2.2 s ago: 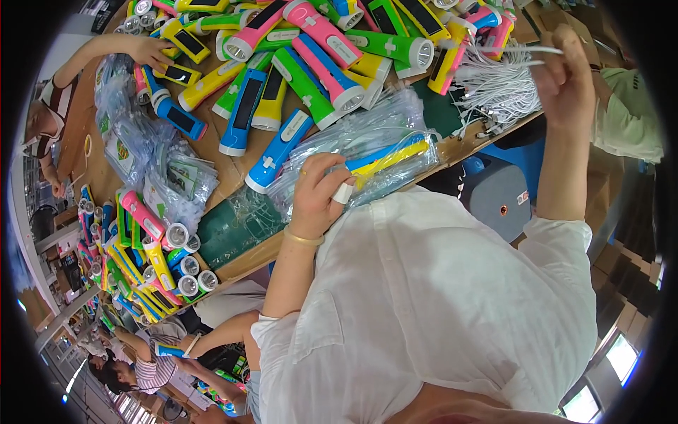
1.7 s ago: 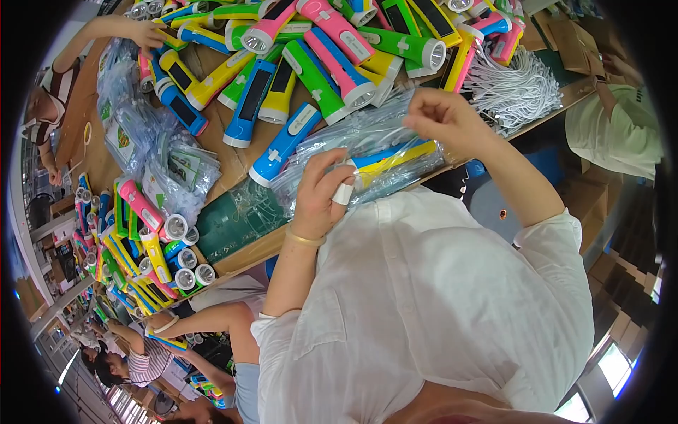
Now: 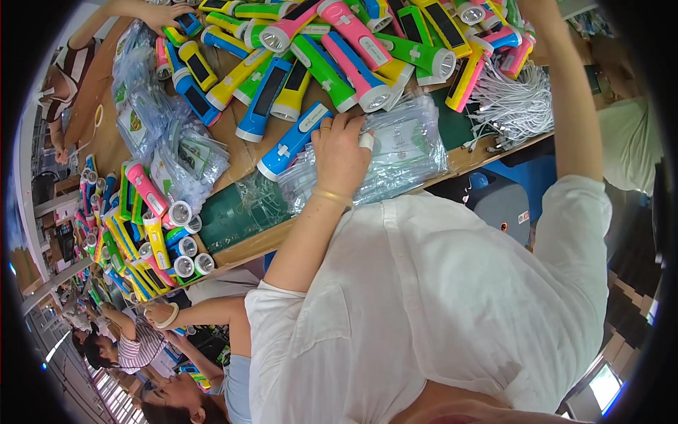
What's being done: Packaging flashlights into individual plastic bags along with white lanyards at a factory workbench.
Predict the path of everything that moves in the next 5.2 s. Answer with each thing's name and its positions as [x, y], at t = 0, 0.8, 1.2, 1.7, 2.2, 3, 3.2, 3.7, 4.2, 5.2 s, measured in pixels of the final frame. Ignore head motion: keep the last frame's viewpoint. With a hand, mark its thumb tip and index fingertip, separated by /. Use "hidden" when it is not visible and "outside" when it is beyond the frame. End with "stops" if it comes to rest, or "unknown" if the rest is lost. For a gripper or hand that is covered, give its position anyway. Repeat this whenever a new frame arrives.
pink and blue flashlight: [355, 69] [355, 69] [355, 69] [355, 69] [355, 69] [351, 75] [349, 79] [379, 146] [376, 168] [393, 153]
clear plastic bag: [387, 151] [379, 159] [382, 160] [370, 169] [368, 170] [387, 153] [386, 152] [389, 174] [383, 173] [390, 151]
left hand: [364, 137]/[358, 120] [355, 153]/[354, 136] [356, 155]/[362, 138] [342, 161]/[337, 155] [332, 168]/[325, 161] [372, 175]/[385, 168] [364, 188]/[379, 185] [363, 178]/[371, 170] [355, 176]/[356, 167] [356, 175]/[349, 167]
right hand: outside [385, 141]/[379, 129] [382, 140]/[379, 131] [367, 153]/[361, 146] [367, 160]/[349, 159] [377, 68]/[343, 70] [370, 73]/[337, 64] [391, 164]/[377, 133] [399, 167]/[382, 153] [548, 61]/[541, 70]

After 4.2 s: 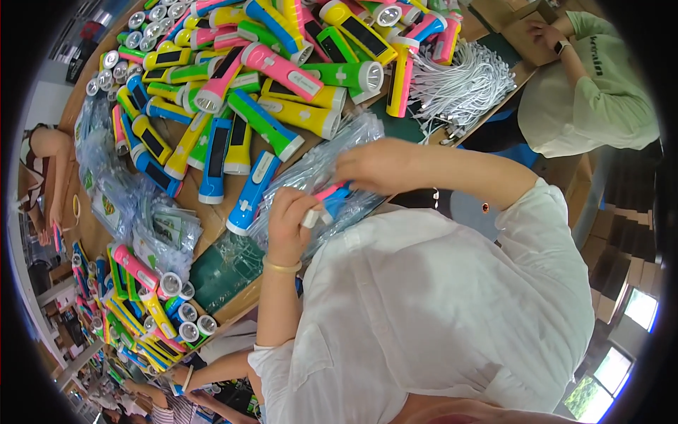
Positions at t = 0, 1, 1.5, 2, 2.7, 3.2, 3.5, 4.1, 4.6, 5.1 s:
pink and blue flashlight: [334, 198] [347, 179] [338, 190] [332, 205] [347, 190] [389, 86] hidden hidden hidden hidden
clear plastic bag: [344, 199] [345, 177] [338, 187] [336, 207] [343, 188] [372, 77] hidden hidden hidden hidden
clear plastic bag: hidden hidden hidden hidden hidden [347, 173] [347, 173] [344, 185] [341, 192] [348, 180]
white lanyard cord: hidden [416, 55] [337, 174] [341, 176] [347, 178] [391, 75] hidden hidden hidden hidden
left hand: [319, 210]/[316, 202] [319, 208]/[310, 203] [307, 209]/[294, 203] [305, 215]/[302, 206] [315, 191]/[304, 181] [312, 180]/[310, 174] [319, 179]/[317, 168] [310, 189]/[307, 181] [311, 203]/[306, 189] [326, 224]/[331, 217]
right hand: [359, 189]/[340, 180] [475, 37]/[471, 49] [366, 170]/[378, 162] [318, 215]/[315, 203] [372, 164]/[369, 157] [430, 54]/[426, 57] outside [342, 169]/[341, 161] [337, 183]/[324, 182] [388, 95]/[392, 60]

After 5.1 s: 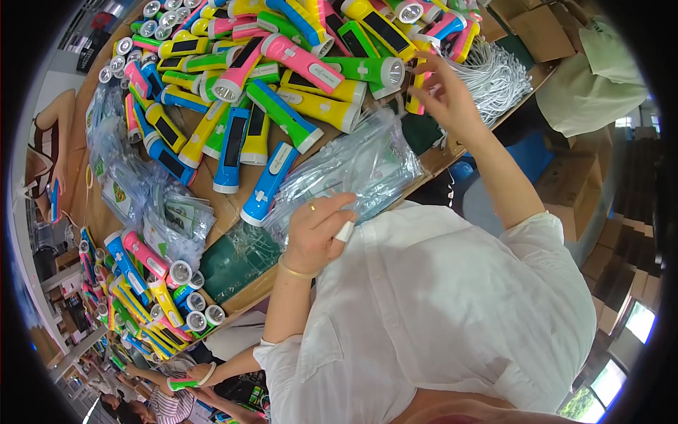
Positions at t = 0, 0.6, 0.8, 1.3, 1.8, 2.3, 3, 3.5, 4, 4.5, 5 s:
yellow and pink flashlight: [421, 76] [421, 81] [388, 95] [368, 190] [375, 185] [376, 185] [378, 185] [378, 186] [368, 192] [360, 196] [376, 180]
clear plastic bag: [366, 175] [369, 178] [373, 181] [370, 191] [373, 179] [376, 180] [375, 181] [377, 181] [368, 186] [364, 195] [366, 182]
white lanyard cord: hidden hidden hidden hidden [425, 73] [451, 38] [366, 157] [372, 157] [364, 178] [369, 177] [375, 176]
left hand: [343, 218]/[349, 212] [353, 215]/[355, 209] [341, 213]/[357, 203] [357, 220]/[353, 214] [350, 204]/[342, 197] [348, 201]/[338, 195] [350, 201]/[339, 196] [350, 201]/[341, 195] [350, 198]/[339, 192] [328, 203]/[326, 195] [312, 200]/[309, 193]
right hand: [409, 92]/[414, 58] [411, 101]/[449, 41] [381, 126]/[384, 67] [392, 181]/[369, 174] [429, 81]/[429, 77] [475, 32]/[470, 34] [402, 141]/[414, 149] [399, 146]/[412, 147] [385, 183]/[389, 175] [347, 199]/[346, 190] [393, 159]/[393, 152]

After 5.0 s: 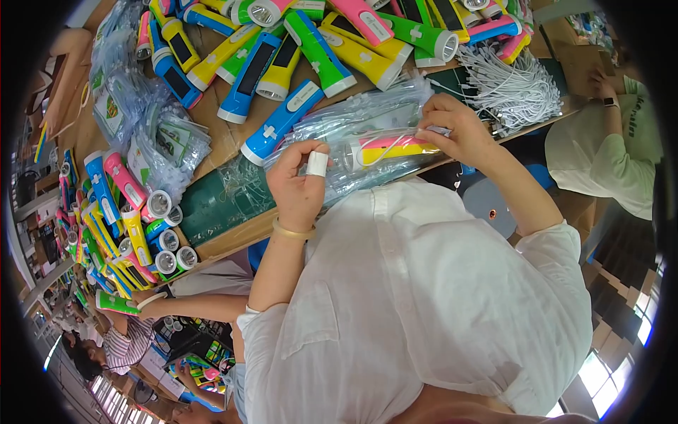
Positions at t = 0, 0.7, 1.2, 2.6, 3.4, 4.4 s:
green and pink flashlight: [420, 37] [420, 37] [420, 37] [458, 72] [397, 141] [394, 151]
clear plastic bag: hidden [389, 133] [373, 146] [385, 141] [382, 168] [390, 148]
left hand: [324, 152]/[322, 144] [355, 134]/[353, 125] [341, 141]/[342, 129] [365, 176]/[380, 171] [359, 171]/[355, 164] [351, 154]/[347, 143]
right hand: [420, 132]/[421, 125] outside [383, 129]/[382, 122] [491, 70]/[486, 34] [412, 150]/[402, 126] [479, 99]/[480, 94]

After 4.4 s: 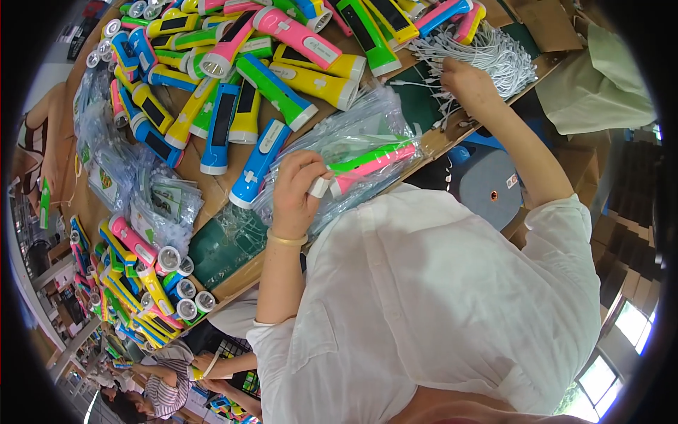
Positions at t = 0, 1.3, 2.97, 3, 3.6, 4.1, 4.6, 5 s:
clear plastic bag: [368, 161] [351, 168] hidden hidden hidden hidden hidden hidden
clear plastic bag: hidden hidden [360, 149] [360, 149] [354, 160] [357, 165] [343, 180] [348, 176]
white lanyard cord: [436, 81] [362, 157] hidden hidden hidden hidden hidden hidden
left hand: [330, 177]/[322, 169] [305, 180]/[293, 174] [329, 155]/[311, 132] [329, 154]/[311, 131] [325, 148]/[319, 130] [323, 150]/[325, 134] [308, 170]/[305, 159] [313, 184]/[317, 163]
right hand: [448, 87]/[447, 81] [394, 163]/[399, 154] outside outside [348, 133]/[342, 124] [348, 137]/[342, 125] [331, 163]/[313, 161] [334, 165]/[326, 160]

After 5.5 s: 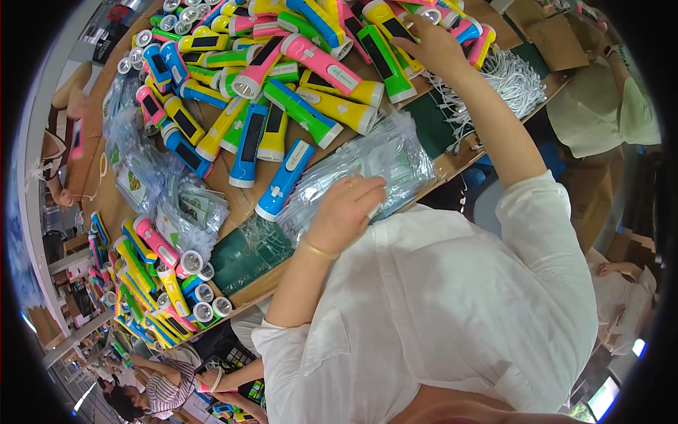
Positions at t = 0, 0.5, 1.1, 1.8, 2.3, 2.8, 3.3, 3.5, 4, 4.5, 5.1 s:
yellow and pink flashlight: [394, 36] [376, 143] [393, 179] [382, 181] [371, 183] [365, 183] [338, 206] [340, 203] [367, 140] outside hidden
clear plastic bag: [381, 170] [383, 192] [380, 182] [380, 171] [377, 175] [374, 176] [363, 198] [362, 197] [363, 141] outside hidden
white lanyard cord: hidden hidden hidden [429, 100] [403, 133] [385, 164] [383, 150] [382, 144] [380, 130] hidden hidden
left hand: [368, 207]/[382, 198] [355, 203]/[366, 192] [346, 195]/[347, 184] [349, 189]/[342, 183] [349, 196]/[342, 190] [348, 195]/[343, 191] [329, 201]/[323, 192] [325, 195]/[323, 187] [308, 173]/[301, 164] [350, 174]/[341, 156] [349, 173]/[347, 160]
right hand: [395, 41]/[404, 19] [380, 173]/[368, 142] [404, 165]/[394, 149] [483, 83]/[480, 100] [437, 104]/[441, 116] [419, 166]/[429, 165] [348, 195]/[347, 184] [336, 195]/[337, 183] [413, 118]/[414, 111] outside [356, 87]/[351, 83]

